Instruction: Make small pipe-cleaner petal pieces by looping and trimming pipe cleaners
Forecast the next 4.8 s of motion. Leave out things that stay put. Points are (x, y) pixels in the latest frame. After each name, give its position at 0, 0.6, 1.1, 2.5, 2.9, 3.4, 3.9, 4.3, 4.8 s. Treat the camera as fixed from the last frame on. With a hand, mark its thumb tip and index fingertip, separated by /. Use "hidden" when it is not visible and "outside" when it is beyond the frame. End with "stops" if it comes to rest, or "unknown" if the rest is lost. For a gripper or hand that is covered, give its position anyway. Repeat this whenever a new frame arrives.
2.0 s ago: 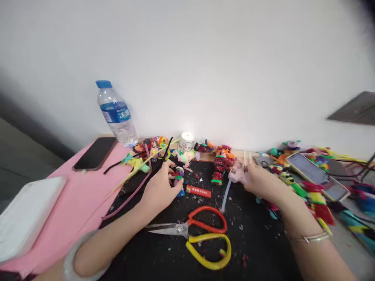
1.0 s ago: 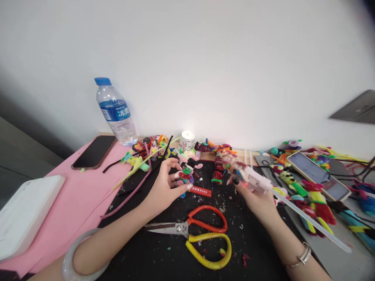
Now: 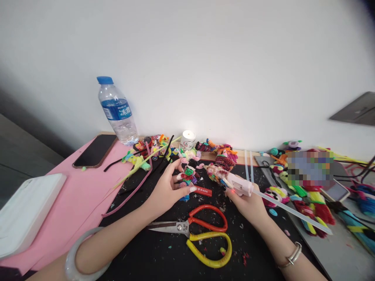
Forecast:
small multicolored pipe-cleaner doll: (188, 176) (187, 176) (188, 176) (181, 168) (180, 167) (182, 167) stops
pale pink hot glue gun: (233, 182) (230, 183) (232, 183) (252, 178) stops
red lighter: (201, 190) (201, 190) (201, 190) (201, 190) (191, 188) stops
left hand: (194, 188)/(187, 162) (195, 187)/(188, 161) (194, 188)/(188, 162) (187, 176)/(178, 154) (186, 174)/(177, 153) (187, 175)/(179, 154) stops
right hand: (226, 187)/(227, 191) (224, 189)/(226, 190) (224, 188)/(225, 188) (234, 182)/(228, 180) (204, 182)/(198, 182) (214, 166)/(212, 171) stops

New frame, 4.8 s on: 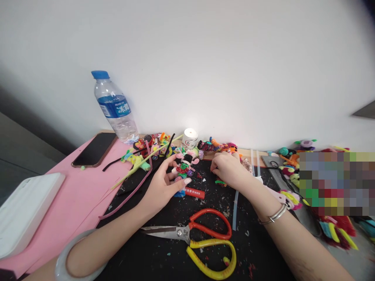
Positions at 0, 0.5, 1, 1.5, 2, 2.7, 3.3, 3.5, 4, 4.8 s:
right hand: (218, 168)/(214, 174) (216, 168)/(213, 174) (216, 167)/(213, 174) (216, 168)/(213, 174) (215, 165)/(210, 168) (213, 168)/(212, 174) (213, 161)/(209, 162) (208, 161)/(210, 160) (210, 163)/(206, 160) (208, 159)/(202, 158)

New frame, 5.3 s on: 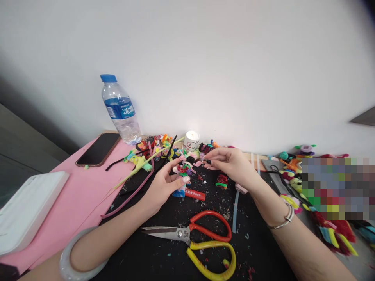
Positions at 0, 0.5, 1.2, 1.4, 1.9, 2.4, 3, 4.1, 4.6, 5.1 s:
left hand: (190, 177)/(185, 158) (190, 178)/(185, 158) (190, 178)/(186, 160) (190, 177)/(187, 159) (191, 179)/(187, 160) (192, 181)/(188, 161) stops
right hand: (208, 161)/(204, 159) (210, 163)/(204, 162) (205, 164)/(199, 167) (205, 164)/(199, 168) (207, 166)/(201, 165) (207, 167)/(200, 169) (208, 170)/(200, 171) (209, 169)/(202, 172) (208, 170)/(205, 178) (209, 171)/(202, 173)

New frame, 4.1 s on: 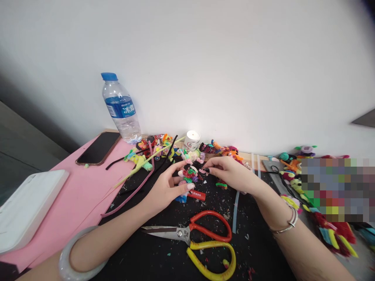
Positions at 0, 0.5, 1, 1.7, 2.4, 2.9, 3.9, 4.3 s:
small multicolored pipe-cleaner doll: (189, 175) (190, 175) (189, 175) (188, 172) (185, 170) (193, 181) (196, 189) (196, 190)
pale pink hot glue gun: (259, 185) (259, 185) (259, 185) (259, 185) (248, 181) (277, 180) (242, 198) (244, 198)
left hand: (194, 185)/(191, 162) (194, 185)/(190, 162) (194, 184)/(191, 162) (193, 182)/(189, 161) (191, 180)/(185, 161) (196, 194)/(195, 168) (198, 203)/(202, 177) (198, 203)/(202, 176)
right hand: (210, 169)/(202, 172) (209, 170)/(205, 178) (210, 172)/(203, 174) (214, 165)/(207, 161) (254, 191)/(254, 180) (256, 185)/(252, 186) (230, 203)/(233, 209) (232, 203)/(235, 209)

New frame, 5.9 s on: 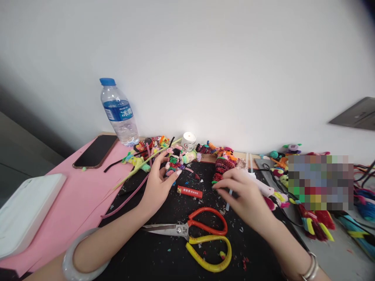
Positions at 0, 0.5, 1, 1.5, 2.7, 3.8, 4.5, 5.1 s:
small multicolored pipe-cleaner doll: (175, 163) (176, 165) (177, 166) (187, 175) (192, 185) stops
left hand: (178, 170)/(171, 151) (180, 172)/(172, 152) (181, 172)/(173, 153) (190, 184)/(186, 161) (194, 195)/(197, 173) stops
right hand: (221, 187)/(215, 188) (202, 194)/(201, 200) (202, 193)/(200, 199) (213, 170)/(208, 171) (208, 171)/(204, 172) (208, 172)/(203, 174) (208, 172)/(202, 171) (208, 171)/(204, 174)

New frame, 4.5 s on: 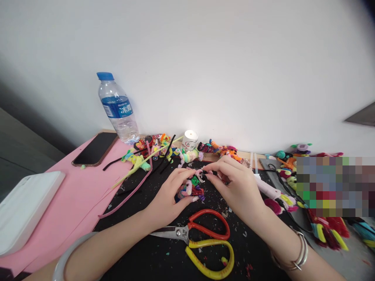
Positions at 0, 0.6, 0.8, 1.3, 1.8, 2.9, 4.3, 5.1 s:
right hand: (210, 172)/(203, 171) (210, 171)/(205, 175) (210, 172)/(204, 171) (209, 172)/(203, 172) (208, 172)/(203, 173) (207, 173)/(203, 174) (212, 174)/(205, 174) (215, 169)/(208, 164)

